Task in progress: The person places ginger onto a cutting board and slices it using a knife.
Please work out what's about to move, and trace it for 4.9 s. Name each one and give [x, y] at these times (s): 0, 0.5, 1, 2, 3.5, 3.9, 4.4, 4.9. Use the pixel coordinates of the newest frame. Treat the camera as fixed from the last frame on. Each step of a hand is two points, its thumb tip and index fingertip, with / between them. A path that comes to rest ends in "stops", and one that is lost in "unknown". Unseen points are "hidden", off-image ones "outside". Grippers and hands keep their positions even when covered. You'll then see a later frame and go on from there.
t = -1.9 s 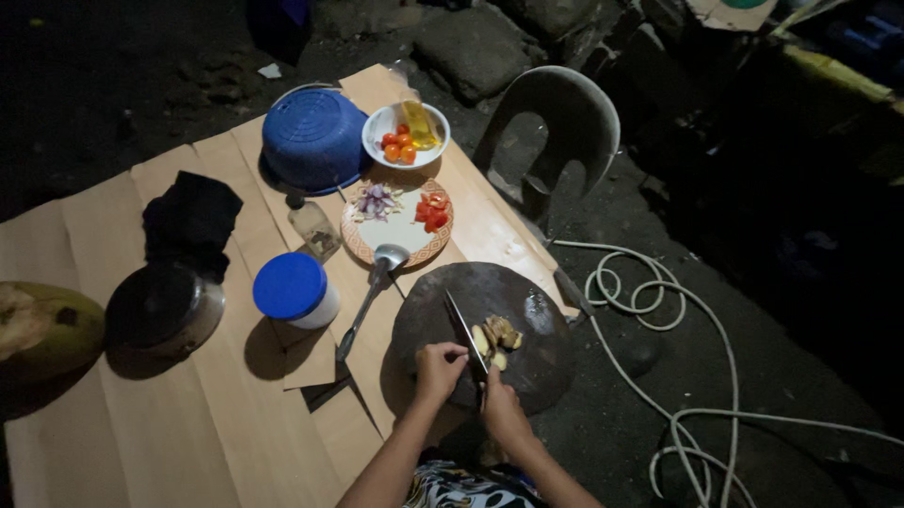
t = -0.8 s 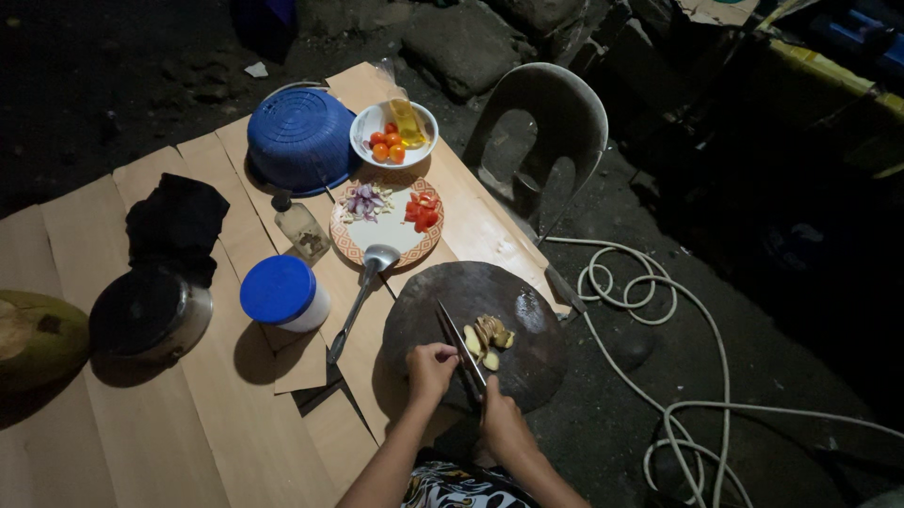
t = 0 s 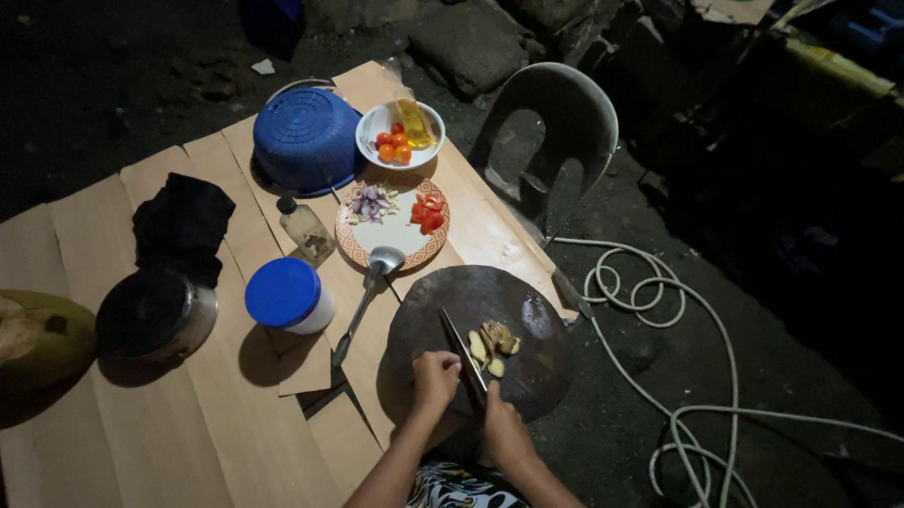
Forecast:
kitchen knife: [465, 353] [472, 343] [518, 348] [522, 342] [478, 371] stops
bunch of ginger slices: [499, 337] [499, 337] [491, 338] [485, 332] [433, 350] [435, 350] [440, 342] [440, 343]
left hand: [459, 362]/[457, 358] [458, 356]/[456, 348] [486, 340]/[477, 326] [493, 348]/[480, 322] [430, 359]/[435, 333] [427, 356]/[435, 339] [432, 331]/[432, 321] [440, 351]/[438, 322]
right hand: [494, 415]/[495, 393] [492, 393]/[494, 384] [532, 402]/[537, 404] [533, 397]/[532, 399] [500, 411]/[505, 412] [502, 412]/[507, 411] [505, 415]/[510, 413] [505, 417]/[509, 418]

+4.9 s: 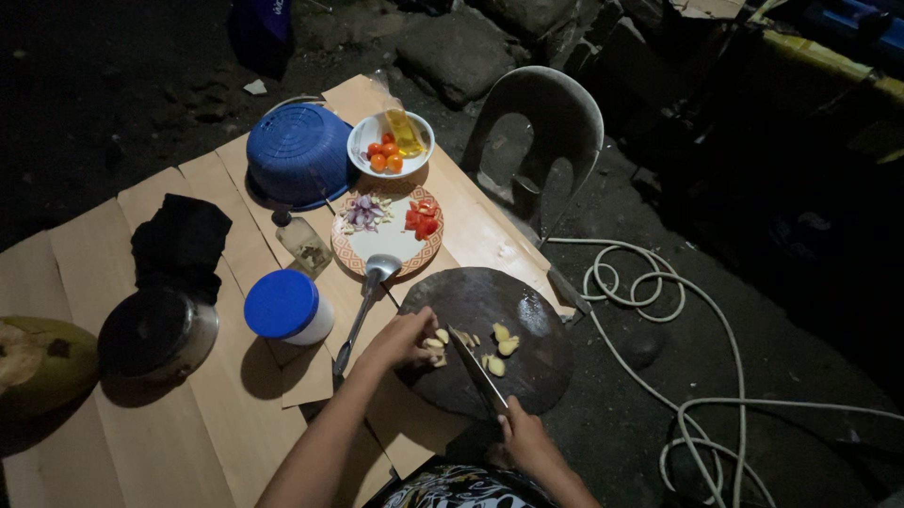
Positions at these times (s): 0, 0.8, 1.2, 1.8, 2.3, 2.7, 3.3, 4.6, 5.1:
kitchen knife: [479, 371] [471, 369] [480, 364] [470, 370] [471, 368] [469, 366] [467, 367] [458, 363] [468, 371]
bunch of ginger slices: [434, 347] [430, 358] [438, 357] [440, 364] [440, 358] [446, 359] stops
left hand: [434, 356]/[431, 327] [430, 374]/[429, 354] [445, 358]/[437, 346] [446, 375]/[438, 363] [454, 363]/[435, 357] [444, 356]/[440, 359] stops
right hand: [503, 418]/[507, 420] [494, 414]/[498, 414] [503, 404]/[507, 405] [499, 423]/[502, 409] [495, 412]/[500, 409] [492, 413]/[496, 414] [486, 432]/[496, 415] [483, 427]/[487, 398] [493, 435]/[499, 401]

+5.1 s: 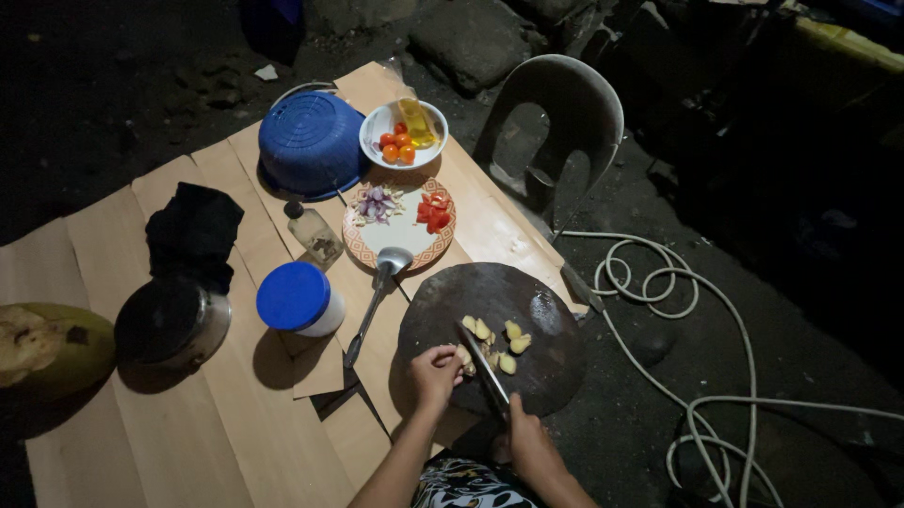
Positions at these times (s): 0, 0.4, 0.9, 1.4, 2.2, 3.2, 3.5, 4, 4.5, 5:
right hand: [510, 433]/[516, 400] [509, 431]/[512, 407] [503, 432]/[502, 420] [499, 421]/[501, 394] [504, 409]/[508, 403] [506, 437]/[510, 415] [506, 449]/[509, 424] [503, 438]/[504, 422] [498, 426]/[500, 398] [499, 420]/[503, 414]

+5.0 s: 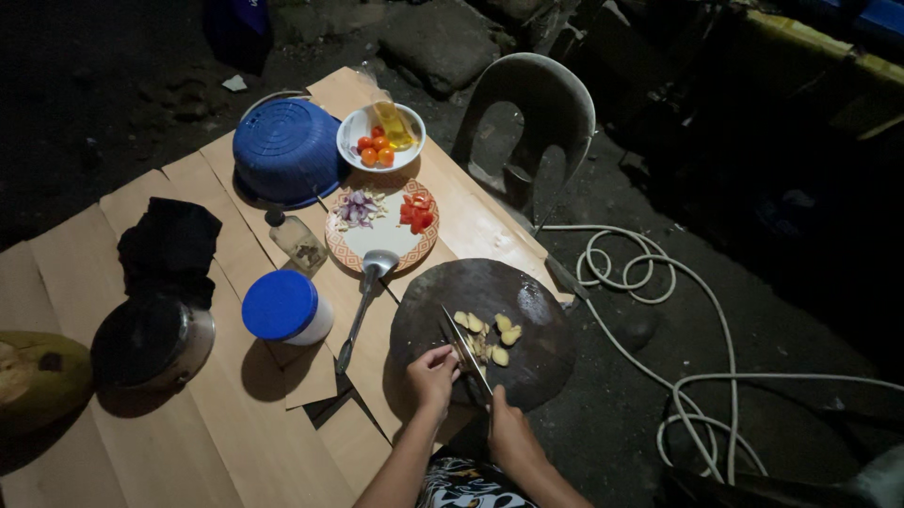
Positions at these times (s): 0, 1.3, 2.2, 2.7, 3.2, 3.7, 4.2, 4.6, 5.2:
bunch of ginger slices: [465, 356] [463, 356] [464, 349] [466, 350] [464, 352] [462, 352] [453, 355] [461, 349] [446, 350]
left hand: [453, 354]/[452, 348] [455, 354]/[452, 349] [453, 348]/[451, 344] [453, 348]/[452, 344] [454, 349]/[452, 344] [452, 350]/[452, 349] [448, 351]/[448, 348] [455, 352]/[443, 340] [436, 348]/[429, 349]
right hand: [493, 411]/[496, 405] [487, 403]/[486, 392] [487, 406]/[490, 407] [494, 416]/[493, 408] [493, 422]/[491, 400] [484, 397]/[485, 378] [482, 387]/[489, 383] [488, 389]/[496, 387] [493, 389]/[499, 388]

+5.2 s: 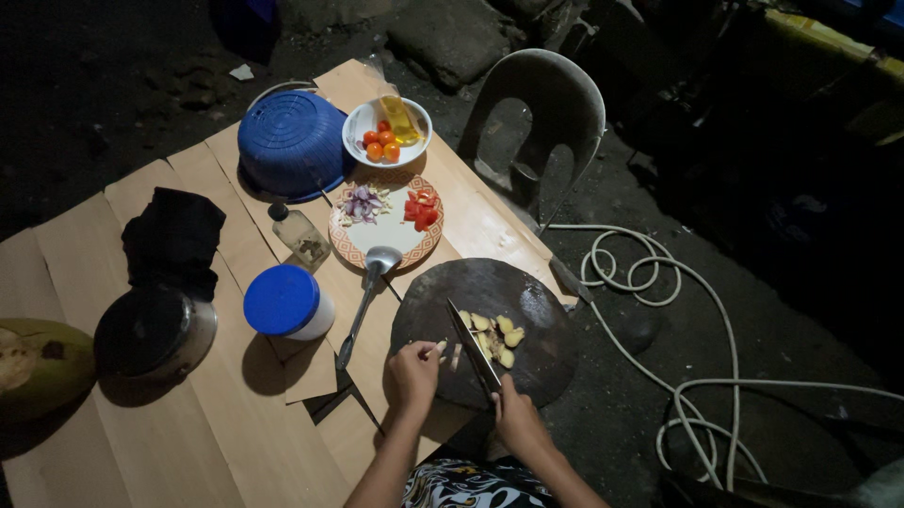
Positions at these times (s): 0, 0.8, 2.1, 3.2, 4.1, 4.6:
kitchen knife: [476, 349] [479, 353] [535, 340] [467, 361] [489, 353] [491, 356]
bunch of ginger slices: [449, 353] [457, 355] [477, 342] [480, 343] [456, 351] [454, 355]
left hand: [439, 350]/[432, 351] [460, 359]/[455, 356] [463, 348]/[463, 326] [422, 331]/[411, 326] [456, 357]/[448, 339] [453, 356]/[446, 355]
right hand: [495, 393]/[501, 393] [497, 398]/[505, 398] [543, 392]/[550, 397] [489, 407]/[496, 406] [511, 400]/[516, 399] [511, 400]/[518, 401]

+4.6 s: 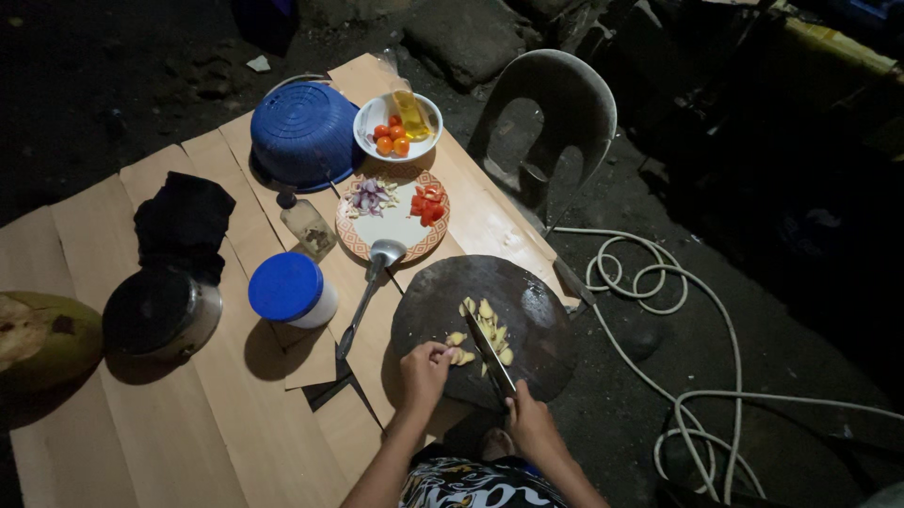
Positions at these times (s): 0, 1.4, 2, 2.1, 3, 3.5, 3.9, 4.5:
kitchen knife: [492, 354] [491, 358] [490, 356] [485, 357] [471, 373] [479, 365] [474, 371] [463, 364]
bunch of ginger slices: [455, 351] [434, 348] [451, 360] [438, 357] stops
left hand: [453, 352]/[447, 350] [437, 354]/[433, 343] [457, 369]/[450, 355] [445, 364]/[436, 353] [436, 352]/[425, 352] [447, 351]/[442, 339] [445, 353]/[435, 339] [438, 347]/[430, 345]
right hand: [509, 399]/[516, 401] [511, 406]/[518, 405] [512, 407]/[514, 409] [507, 408]/[510, 407] [495, 433]/[503, 416] [499, 430]/[511, 415] [500, 420]/[502, 414] [497, 421]/[496, 415]

